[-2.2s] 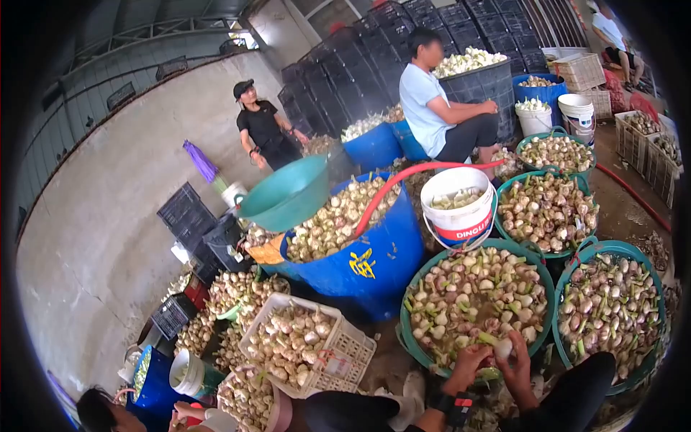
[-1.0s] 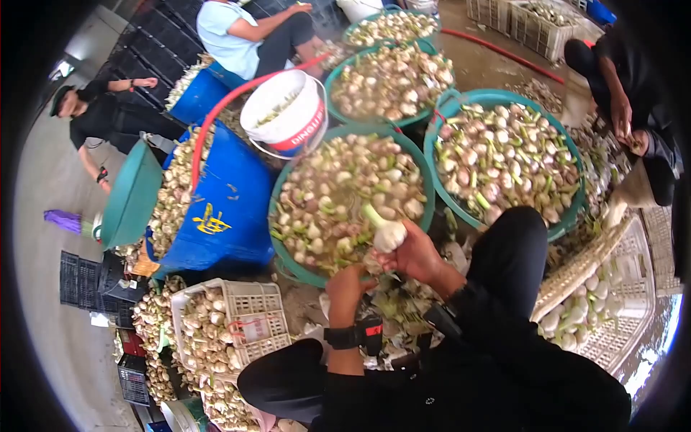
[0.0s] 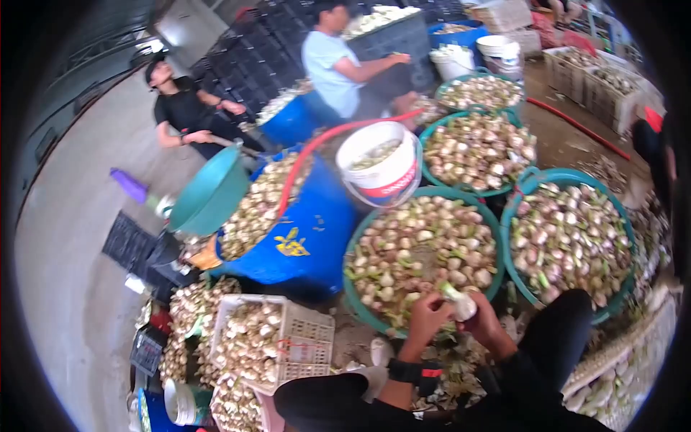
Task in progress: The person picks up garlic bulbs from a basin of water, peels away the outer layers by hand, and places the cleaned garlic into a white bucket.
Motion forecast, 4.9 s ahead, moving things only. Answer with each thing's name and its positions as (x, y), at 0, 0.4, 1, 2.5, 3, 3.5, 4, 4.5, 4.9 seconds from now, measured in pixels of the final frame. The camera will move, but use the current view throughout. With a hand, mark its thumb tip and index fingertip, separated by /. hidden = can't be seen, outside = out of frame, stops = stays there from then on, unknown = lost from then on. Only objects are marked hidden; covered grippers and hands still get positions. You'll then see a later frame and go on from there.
garlic bulb with green stem: (462, 307) (459, 302) (460, 309) (465, 304) (450, 333) (448, 333) (657, 318) hidden hidden
left hand: (449, 305)/(451, 303) (449, 298)/(449, 304) (451, 299)/(449, 301) (447, 311)/(450, 300) (429, 308)/(426, 310) (442, 330)/(441, 320) (402, 288)/(406, 283) (419, 305)/(424, 297) (427, 334)/(433, 328)
right hand: (473, 291)/(456, 302) (461, 301)/(474, 281) (471, 298)/(458, 301) (471, 303)/(462, 298) (454, 333)/(448, 327) (449, 347)/(450, 311) (647, 335)/(655, 317) (584, 282)/(584, 258) (466, 330)/(463, 323)

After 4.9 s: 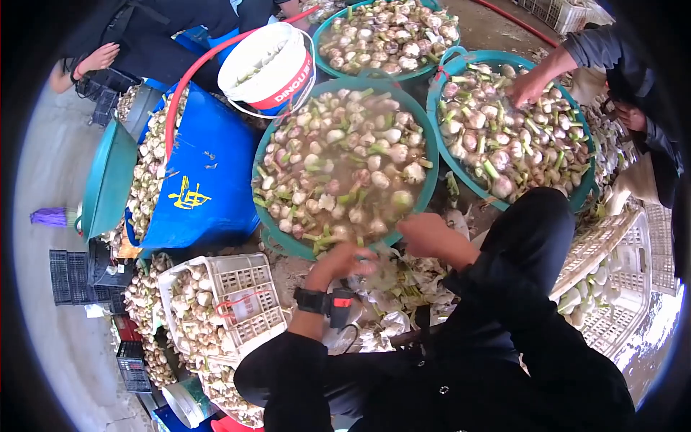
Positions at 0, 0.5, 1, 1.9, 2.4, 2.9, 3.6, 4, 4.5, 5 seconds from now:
garlic bulb with green stem: hidden (355, 211) (382, 193) (388, 224) (383, 240) (393, 224) (391, 251) (380, 247) (385, 241) (383, 256)
left hand: (363, 255)/(369, 245) (354, 213)/(347, 212) (372, 205)/(372, 203) (367, 210)/(373, 202) (349, 212)/(350, 212) (360, 241)/(350, 229) (357, 234)/(354, 231) (364, 260)/(358, 253) (363, 249)/(365, 243) (345, 239)/(343, 239)
right hand: (409, 244)/(403, 234) (390, 212)/(392, 193) (390, 199)/(381, 181) (393, 202)/(375, 211) (394, 223)/(375, 225) (401, 217)/(384, 213) (394, 260)/(380, 249) (380, 258)/(374, 250) (385, 240)/(377, 243) (384, 263)/(374, 255)

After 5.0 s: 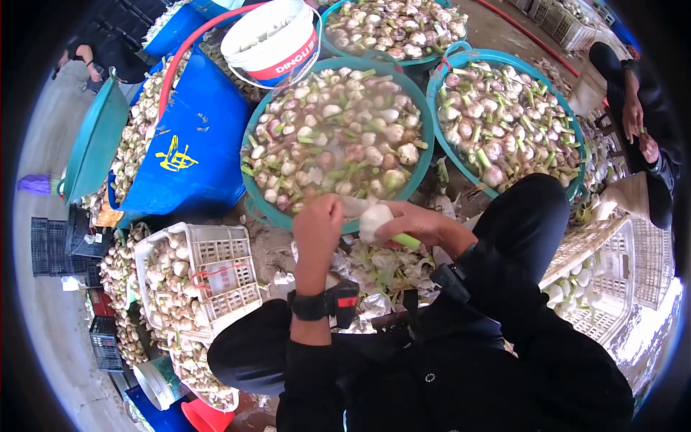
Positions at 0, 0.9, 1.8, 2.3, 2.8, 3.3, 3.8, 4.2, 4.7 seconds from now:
garlic bulb with green stem: (377, 224) (372, 220) (445, 142) hidden hidden hidden hidden hidden hidden
purplish garlic bulb with green stem: hidden hidden hidden hidden hidden hidden (345, 154) (367, 179) (394, 180)
left hand: (338, 203)/(336, 203) (336, 219)/(332, 218) (354, 186)/(330, 164) (273, 135)/(267, 126) (298, 133)/(297, 137) (285, 141)/(277, 132) (346, 166)/(344, 134) (366, 190)/(357, 175) (385, 197)/(380, 195)
right hand: (378, 229)/(366, 223) (382, 239)/(370, 212) (469, 113)/(438, 116) (599, 281)/(612, 262) (423, 72)/(409, 56) (360, 205)/(354, 190) (364, 146)/(362, 145) (388, 153)/(359, 159) (402, 169)/(397, 159)

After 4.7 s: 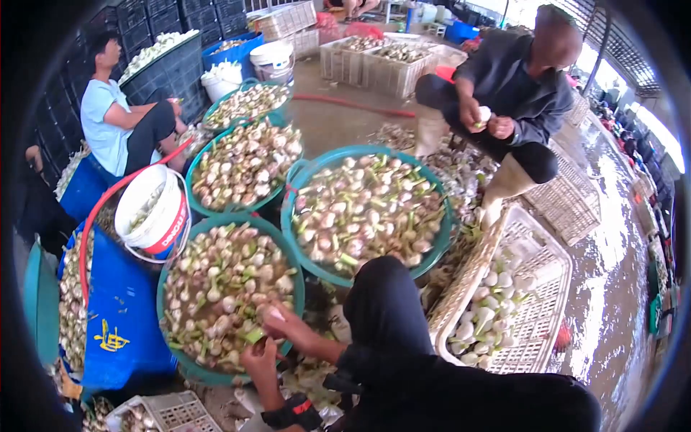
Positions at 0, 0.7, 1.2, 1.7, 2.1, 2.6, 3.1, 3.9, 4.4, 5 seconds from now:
purplish garlic bulb with green stem: (270, 323) (273, 342) (274, 346) (275, 356) (274, 358) (278, 371) (279, 363) (276, 364) (262, 348) (275, 340)
left hand: (269, 339)/(267, 337) (258, 347)/(255, 341) (250, 340)/(256, 346) (244, 349)/(250, 352) (257, 349)/(262, 349) (232, 357)/(233, 352) (268, 364)/(261, 356) (283, 381)/(264, 363) (254, 362)/(249, 352) (270, 364)/(260, 349)
right hand: (268, 315)/(267, 305) (270, 318)/(258, 333) (267, 326)/(261, 349) (269, 348)/(261, 351) (270, 355)/(262, 350) (272, 349)/(265, 364) (273, 346)/(268, 352) (274, 354)/(269, 360) (271, 359)/(260, 336) (273, 346)/(270, 334)

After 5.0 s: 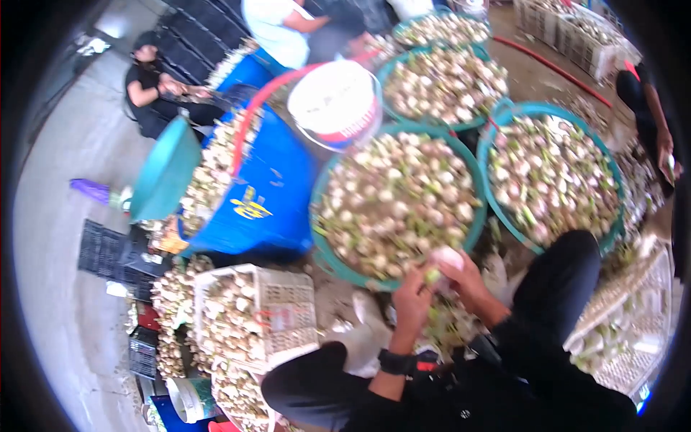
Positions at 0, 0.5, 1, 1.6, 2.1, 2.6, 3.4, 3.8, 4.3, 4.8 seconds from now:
purplish garlic bulb with green stem: (445, 262) (430, 297) (441, 270) (448, 275) (451, 259) (468, 256) hidden hidden hidden hidden
left hand: (427, 284)/(427, 266) (379, 281)/(380, 275) (425, 276)/(416, 262) (433, 278)/(432, 273) (448, 281)/(446, 279) (435, 311)/(430, 315) (284, 267)/(268, 259) unknown
right hand: (442, 268)/(441, 255) (431, 305)/(421, 291) (448, 261)/(438, 257) (450, 261)/(447, 264) (462, 243)/(445, 248) (472, 239)/(452, 244) (648, 333)/(660, 317) unknown

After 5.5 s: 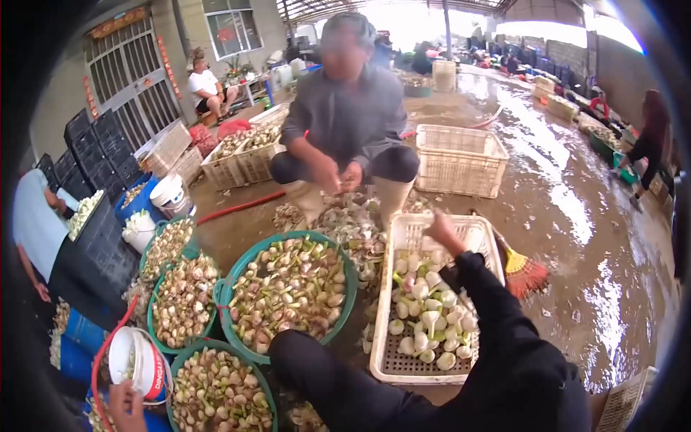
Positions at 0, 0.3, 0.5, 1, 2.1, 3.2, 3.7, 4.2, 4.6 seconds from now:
left hand: (133, 398)/(128, 387) outside/(193, 431) outside outside (193, 413)/(188, 411) unknown
right hand: (421, 229)/(427, 207) (282, 246)/(271, 221) (212, 268)/(199, 248) (251, 423)/(241, 411) (204, 397)/(204, 388) unknown

